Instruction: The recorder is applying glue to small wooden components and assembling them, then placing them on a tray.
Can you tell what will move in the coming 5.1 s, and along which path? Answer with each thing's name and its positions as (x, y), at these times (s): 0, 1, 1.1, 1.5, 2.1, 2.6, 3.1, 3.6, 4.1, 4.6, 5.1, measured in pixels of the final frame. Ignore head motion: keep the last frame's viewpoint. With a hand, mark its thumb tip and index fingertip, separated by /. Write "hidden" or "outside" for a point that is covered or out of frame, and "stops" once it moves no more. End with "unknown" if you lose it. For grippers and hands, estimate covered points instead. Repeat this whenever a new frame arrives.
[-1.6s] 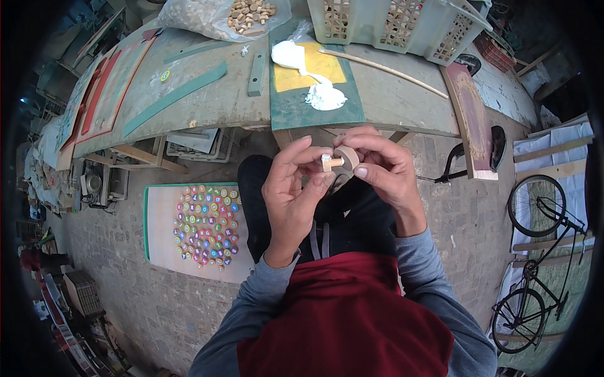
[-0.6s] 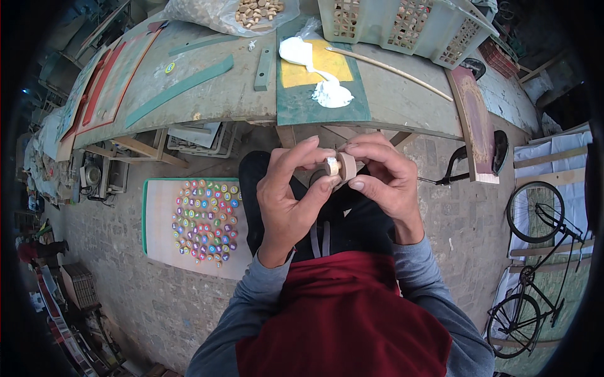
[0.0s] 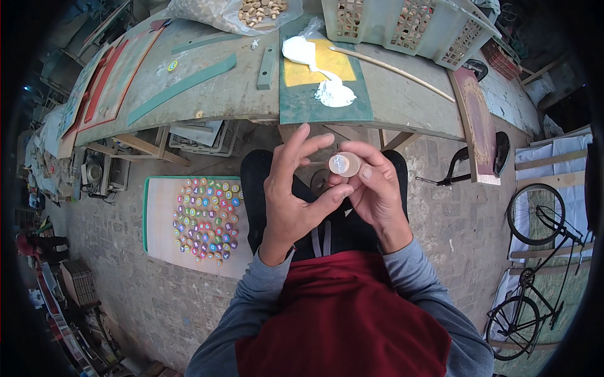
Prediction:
round wooden disc: (347, 165) (178, 246) (175, 260) (175, 263) (185, 259) hidden hidden hidden hidden hidden hidden
small wooden knob peg: hidden hidden hidden hidden hidden hidden hidden hidden hidden (243, 45) (255, 60)
left hand: (343, 183)/(308, 125) (185, 247)/(164, 245) (180, 258)/(163, 262) (177, 257)/(165, 267) (188, 256)/(173, 260) (173, 262)/(174, 253) (195, 148)/(209, 125) (226, 27)/(228, 26) (264, 15)/(259, 16) (240, 50)/(237, 39) (257, 67)/(253, 52)
right hand: (362, 171)/(343, 145) (364, 169)/(363, 156) (381, 166)/(380, 153) (415, 177)/(414, 169) (417, 176)/(417, 167) (413, 175)/(411, 167) (416, 183)/(414, 177) (401, 176)/(399, 171) (404, 178)/(401, 172) (485, 168)/(479, 173) (392, 1)/(387, 1)

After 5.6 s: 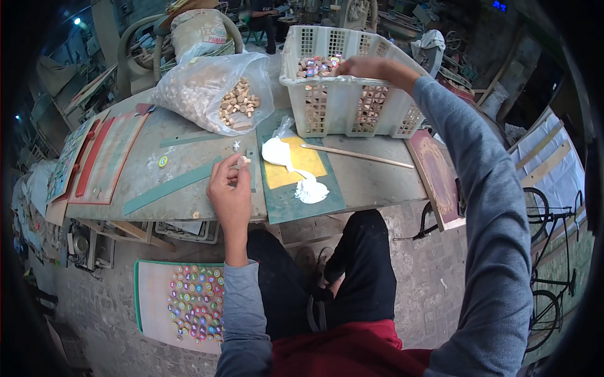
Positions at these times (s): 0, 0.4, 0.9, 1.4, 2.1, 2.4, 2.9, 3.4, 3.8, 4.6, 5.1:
small wooden knob peg: (243, 161) (241, 163) (236, 160) (235, 160) (237, 159) (231, 163) (233, 163) (235, 161) (232, 161) (239, 159) (285, 189)
round wooden disc with green face: hidden (382, 47) (422, 125) (440, 184) (442, 191) (433, 178) (439, 189) (442, 193) (438, 189) (432, 158) (454, 186)
left hand: (243, 167)/(240, 156) (241, 169)/(238, 160) (235, 167)/(231, 156) (233, 167)/(228, 155) (234, 165)/(228, 154) (230, 168)/(225, 159) (230, 167)/(224, 157) (231, 168)/(226, 156) (229, 167)/(223, 158) (234, 167)/(231, 156) (280, 194)/(279, 182)
right hand: (343, 88)/(343, 88) (390, 42)/(383, 40) (443, 178)/(439, 170) (443, 188)/(439, 175) (443, 193)/(439, 186) (436, 179)/(433, 172) (442, 189)/(438, 180) (444, 192)/(440, 183) (441, 190)/(436, 180) (434, 160)/(431, 154) (456, 196)/(456, 181)

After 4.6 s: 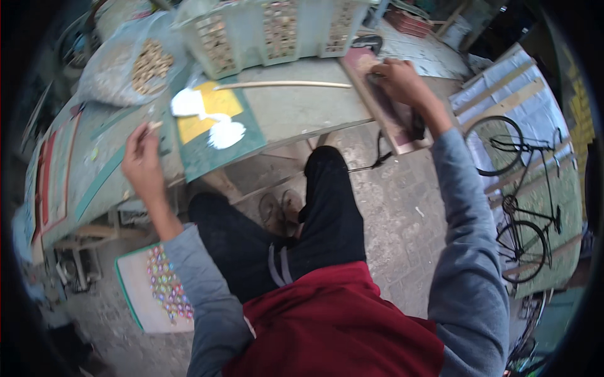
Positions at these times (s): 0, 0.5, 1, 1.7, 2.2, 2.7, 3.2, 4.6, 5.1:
small wooden knob peg: (154, 125) (199, 141) (211, 140) (195, 131) (232, 178) (255, 182) (260, 189) (253, 191) (244, 189)
round wooden disc with green face: (377, 76) (402, 102) (322, 141) (333, 156) (274, 174) (273, 178) (276, 183) (266, 187) (254, 196)
left hand: (151, 135)/(146, 124) (195, 148)/(191, 135) (209, 149)/(206, 136) (194, 145)/(188, 135) (230, 192)/(218, 166) (251, 197)/(241, 175) (255, 201)/(248, 179) (250, 210)/(225, 169) (253, 206)/(196, 160)
right hand: (378, 79)/(375, 73) (407, 113)/(404, 96) (326, 154)/(326, 131) (336, 167)/(336, 147) (287, 186)/(272, 155) (290, 183)/(267, 160) (288, 190)/(271, 162) (278, 202)/(268, 166) (267, 203)/(251, 174)

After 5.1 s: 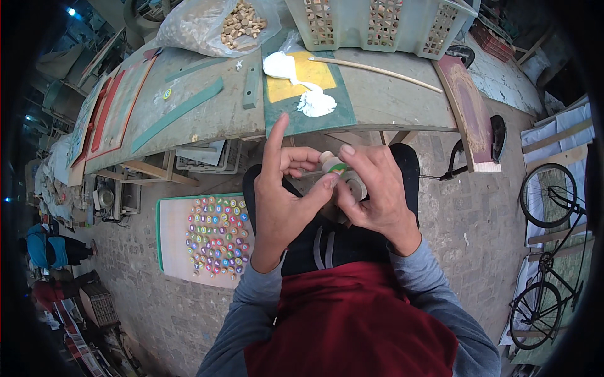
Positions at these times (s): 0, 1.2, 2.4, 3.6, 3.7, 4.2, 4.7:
small wooden knob peg: (327, 158) (328, 175) (225, 206) hidden hidden hidden hidden
round wooden disc with green face: (335, 168) (332, 188) (230, 200) hidden hidden hidden hidden
left hand: (330, 178)/(283, 117) (332, 193)/(294, 141) (226, 211)/(221, 204) (255, 225)/(235, 218) (254, 225)/(235, 218) (192, 200)/(195, 199) (219, 39)/(221, 35)
right hand: (344, 179)/(342, 145) (350, 199)/(370, 157) (357, 173)/(355, 167) (400, 162)/(399, 160) (400, 162)/(399, 160) (401, 163)/(399, 164) (398, 165)/(396, 164)

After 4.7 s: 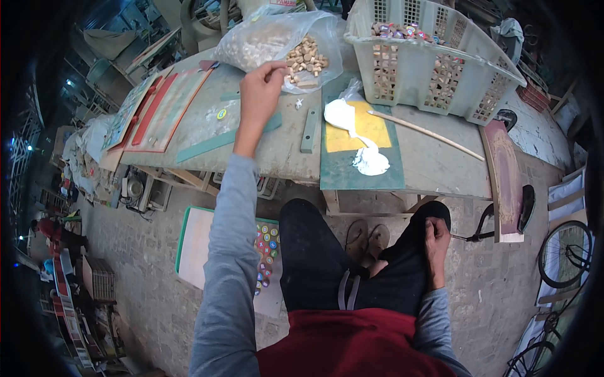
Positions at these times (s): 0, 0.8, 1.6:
small wooden knob peg: hidden (297, 67) (319, 119)
left hand: (283, 73)/(285, 68) (293, 67)/(296, 66) (317, 127)/(315, 113)
right hand: (430, 222)/(429, 221) (430, 222)/(428, 220) (492, 58)/(484, 48)

